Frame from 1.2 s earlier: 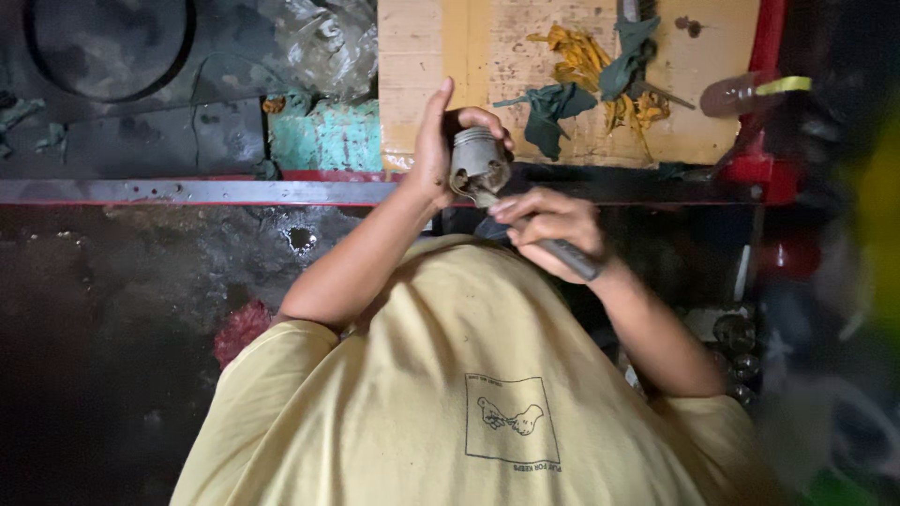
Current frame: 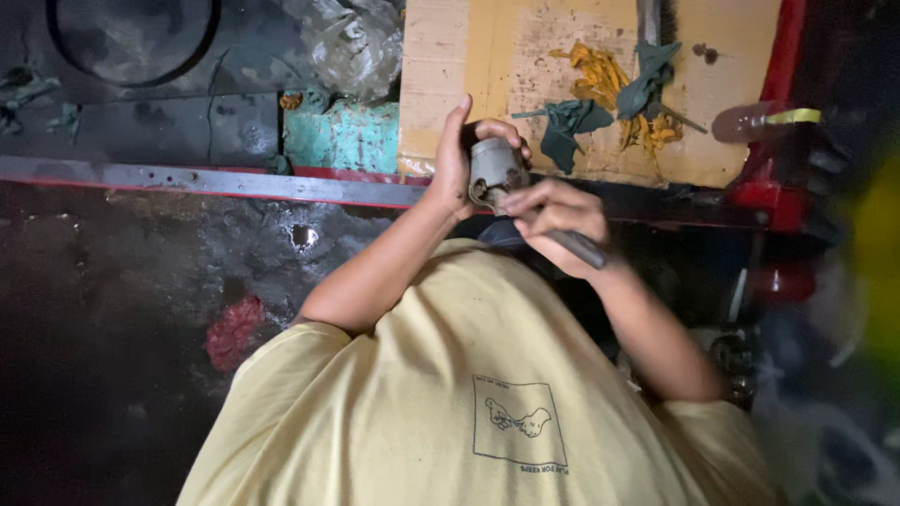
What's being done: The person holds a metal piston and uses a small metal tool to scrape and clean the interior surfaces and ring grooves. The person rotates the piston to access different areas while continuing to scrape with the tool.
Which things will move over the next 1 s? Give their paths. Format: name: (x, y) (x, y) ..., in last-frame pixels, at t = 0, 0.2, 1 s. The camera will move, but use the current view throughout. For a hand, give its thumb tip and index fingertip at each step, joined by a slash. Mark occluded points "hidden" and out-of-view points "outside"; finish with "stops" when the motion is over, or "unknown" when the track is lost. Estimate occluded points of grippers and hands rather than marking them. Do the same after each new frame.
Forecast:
gray metal piston: (495, 171) (477, 176) (472, 159)
metal scraping tool: (562, 236) (558, 245) (556, 219)
left hand: (458, 96)/(505, 142) (441, 103)/(489, 143) (433, 81)/(483, 117)

